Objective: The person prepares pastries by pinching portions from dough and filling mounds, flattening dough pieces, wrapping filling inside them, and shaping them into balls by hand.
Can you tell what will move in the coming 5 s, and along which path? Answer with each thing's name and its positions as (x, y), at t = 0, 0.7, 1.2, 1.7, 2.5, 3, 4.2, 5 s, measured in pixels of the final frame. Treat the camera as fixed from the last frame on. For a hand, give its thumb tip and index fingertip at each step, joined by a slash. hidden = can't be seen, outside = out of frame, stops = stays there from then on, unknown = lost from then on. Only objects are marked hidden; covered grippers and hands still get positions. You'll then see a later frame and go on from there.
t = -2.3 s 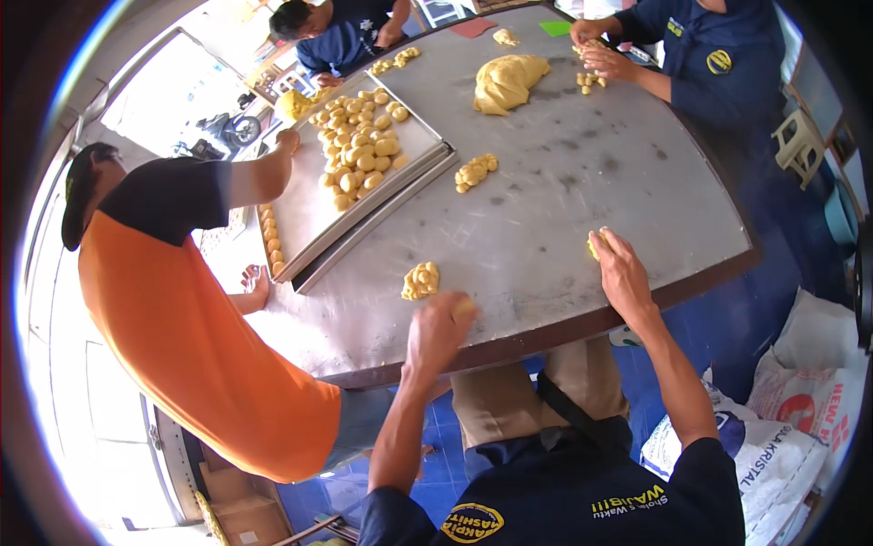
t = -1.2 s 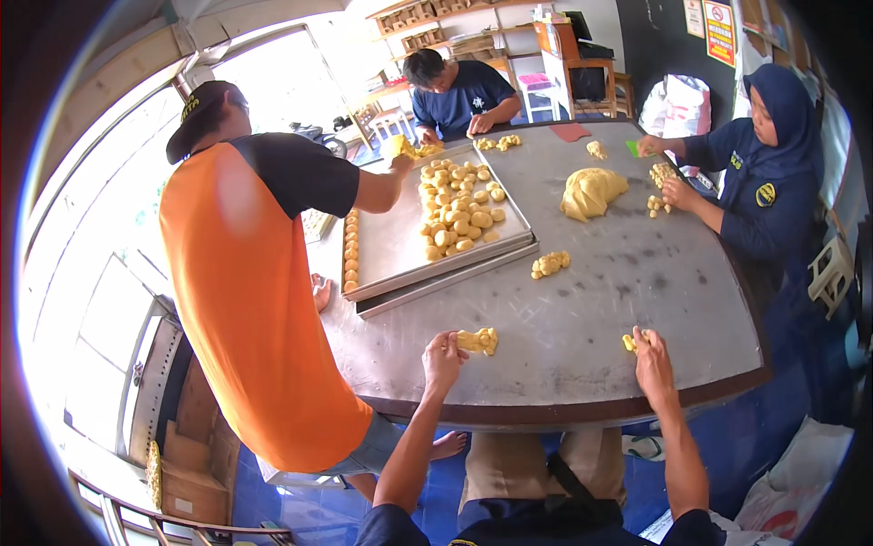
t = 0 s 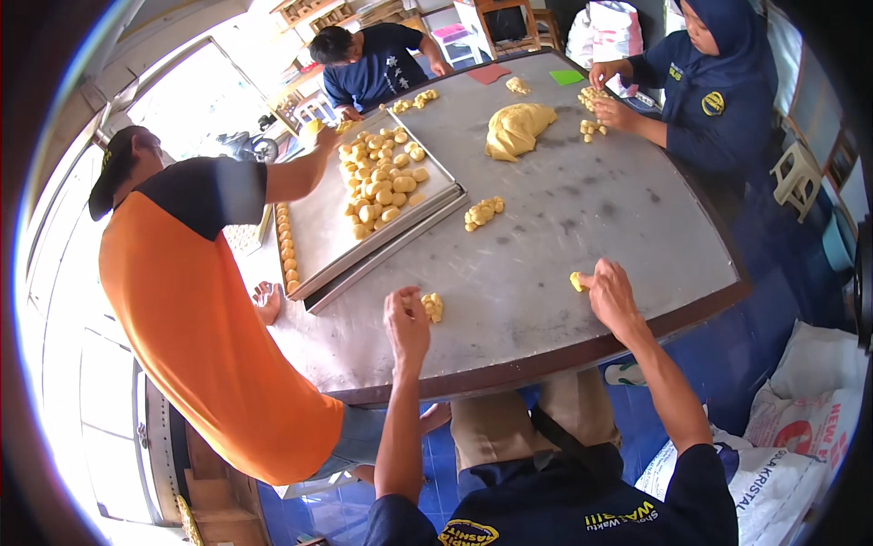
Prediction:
small dough wrapper: (408, 306) (442, 333) (467, 332) (491, 330) (512, 316) (509, 323) (487, 320) (479, 332)
small yellow filling lump: (578, 281) (579, 281) (577, 281) (585, 290) (588, 284) stops
pinch of yellow filling: hidden hidden hidden hidden (573, 308) (514, 316) hidden hidden
left hand: (423, 299)/(421, 292) (453, 331)/(453, 317) (509, 286)/(501, 274) (496, 290)/(487, 279) (506, 306)/(506, 303) (522, 325)/(518, 320) (489, 311)/(498, 314) (468, 276)/(466, 282)
right hand: (595, 279)/(585, 271) (596, 285)/(587, 266) (586, 286)/(577, 271) (606, 302)/(594, 280) (578, 313)/(570, 286) (523, 328)/(511, 311) (603, 289)/(596, 280) (598, 287)/(593, 274)

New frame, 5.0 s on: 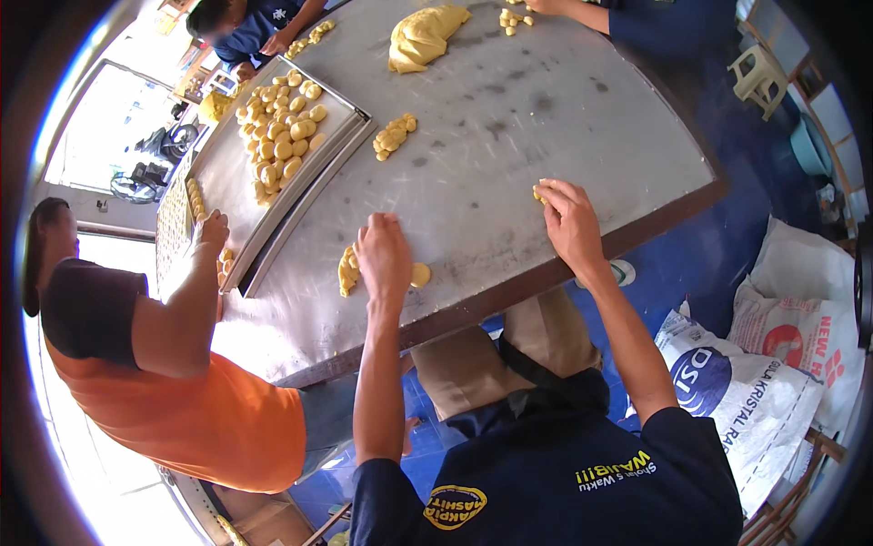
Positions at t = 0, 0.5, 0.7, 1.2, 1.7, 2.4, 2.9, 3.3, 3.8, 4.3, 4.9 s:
small dough wrapper: hidden hidden hidden hidden (346, 267) (396, 269) (438, 272) (429, 274) (418, 277) (417, 273) (410, 265)
left hand: (391, 215)/(391, 222) (408, 288)/(395, 265) (333, 266)/(316, 253) (345, 255)/(346, 254) (345, 267)/(346, 259) (429, 215)/(412, 205) (442, 220)/(429, 207) (434, 243)/(417, 233) (406, 265)/(405, 259) (404, 261)/(406, 257) (404, 255)/(401, 255)
right hand: (548, 199)/(539, 185) (551, 204)/(541, 186) (549, 201)/(537, 183) (557, 202)/(547, 184) (547, 201)/(538, 184) (547, 205)/(537, 186) (543, 205)/(537, 189) (547, 207)/(539, 192) (533, 210)/(519, 191) (542, 207)/(530, 189) (550, 187)/(549, 173)

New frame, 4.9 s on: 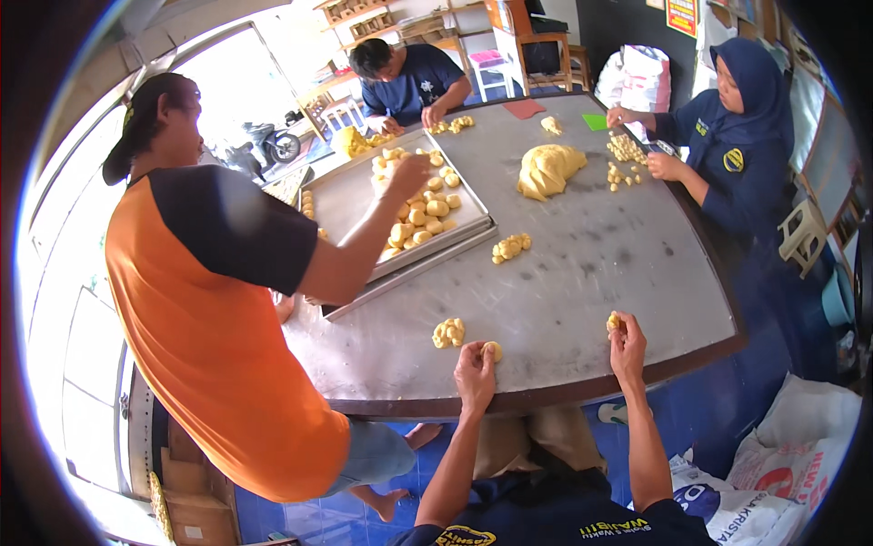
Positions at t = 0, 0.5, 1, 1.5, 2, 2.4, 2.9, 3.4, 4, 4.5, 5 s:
left hand: (489, 343)/(485, 342) (497, 345)/(489, 339) (501, 346)/(495, 343) (498, 343)/(492, 341) (501, 347)/(497, 343) (485, 350)/(482, 342) (249, 316)/(252, 308) (319, 344)/(321, 343) (316, 355)/(314, 358) (257, 312)/(258, 306) (492, 356)/(489, 339)

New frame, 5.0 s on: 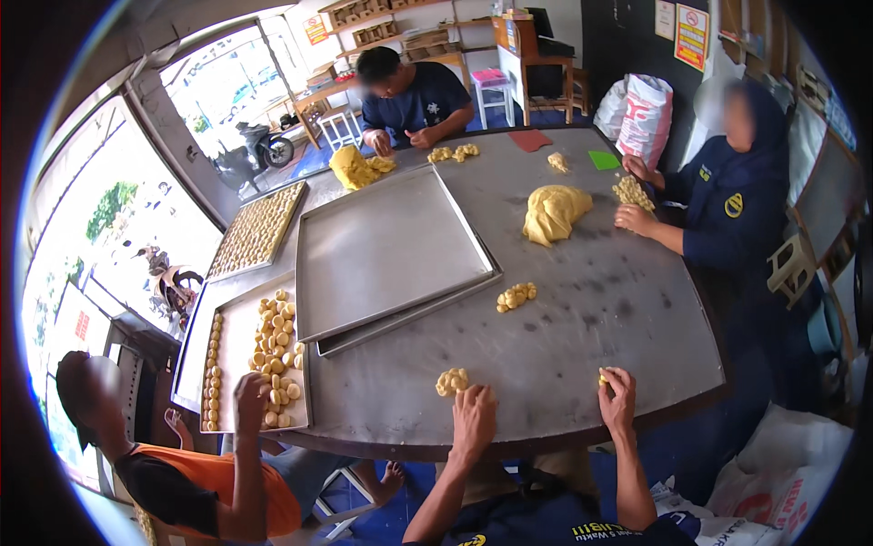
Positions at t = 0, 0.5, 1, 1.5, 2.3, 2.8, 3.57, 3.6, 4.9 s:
small dough wrapper: (480, 394) (491, 402) (485, 409) (485, 410) (484, 412) (487, 411) (485, 408) (479, 412) (485, 406)
clump of pale dough pieces: hidden hidden (688, 237) (688, 237) (618, 282) (541, 319) (469, 337) stops
elongated cluster of dough pieces: (516, 296) (516, 296) (516, 296) (516, 296) (516, 296) (516, 296) (510, 304) (499, 309) (494, 340)
left hand: (494, 401)/(490, 386) (495, 405)/(492, 395) (508, 370)/(500, 356) (495, 383)/(494, 374) (474, 404)/(471, 400) (484, 401)/(481, 399) (480, 399)/(477, 396) (475, 401)/(472, 398) (482, 398)/(481, 396)
right hand: (603, 381)/(602, 366) (600, 379)/(599, 364) (601, 382)/(601, 365) (592, 383)/(590, 369) (616, 286)/(613, 269) (532, 319)/(531, 307) (501, 306)/(507, 290) (494, 314)/(499, 297) (602, 389)/(599, 374)

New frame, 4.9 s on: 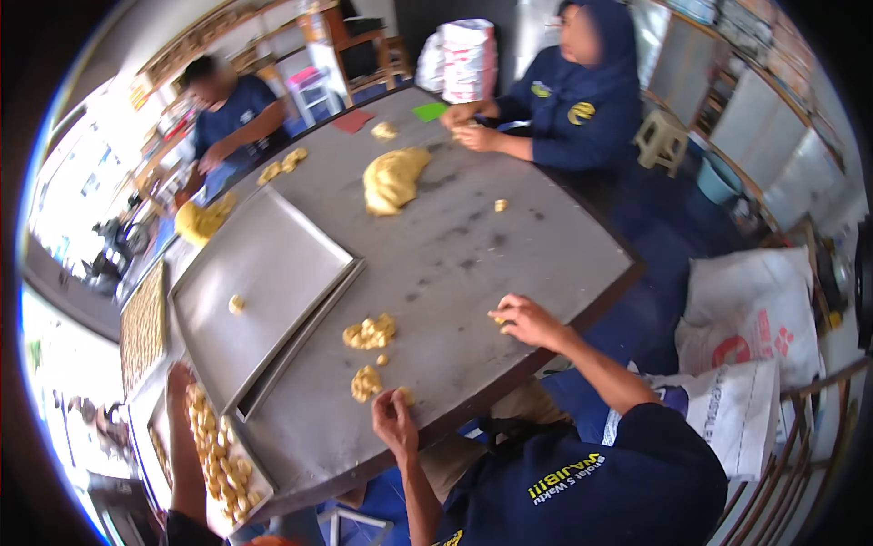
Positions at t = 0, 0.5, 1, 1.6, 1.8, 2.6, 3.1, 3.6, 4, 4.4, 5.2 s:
small dough nugget: (499, 318) (469, 259) (505, 294) (539, 275) (611, 240) (567, 268) (517, 287) (493, 309) stops
left hand: (396, 391)/(395, 391) (389, 389)/(388, 390) (386, 394)/(383, 393) (390, 394)/(384, 395) (391, 393)/(387, 394) (389, 394)/(386, 395) (388, 395)/(385, 395) stops
right hand: (503, 324)/(492, 313) (467, 272)/(464, 259) (513, 303)/(504, 289) (538, 271)/(539, 255) (609, 242)/(623, 225) (562, 269)/(565, 251) (514, 286)/(512, 272) (492, 308)/(488, 298) stops

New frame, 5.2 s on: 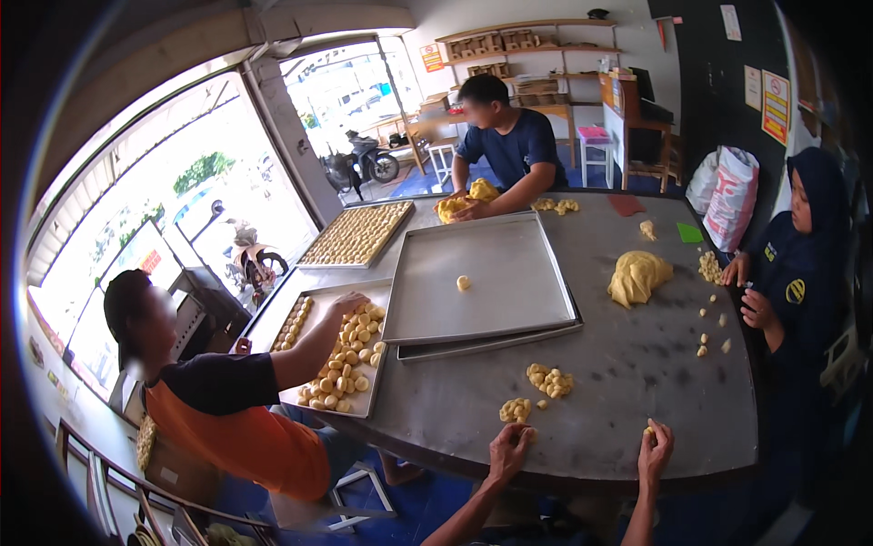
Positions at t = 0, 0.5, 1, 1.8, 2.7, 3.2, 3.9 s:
small dough nugget: (649, 431) (651, 432) (650, 430) (648, 432) (651, 431) (647, 405) hidden
large yellow filling mound: hidden hidden (456, 203) (456, 203) (456, 203) (456, 203) (628, 287)
right hand: (648, 432)/(651, 421) (650, 431)/(653, 420) (650, 430)/(654, 419) (648, 432)/(652, 421) (650, 431)/(654, 419) (647, 404)/(648, 395) (629, 264)/(651, 263)

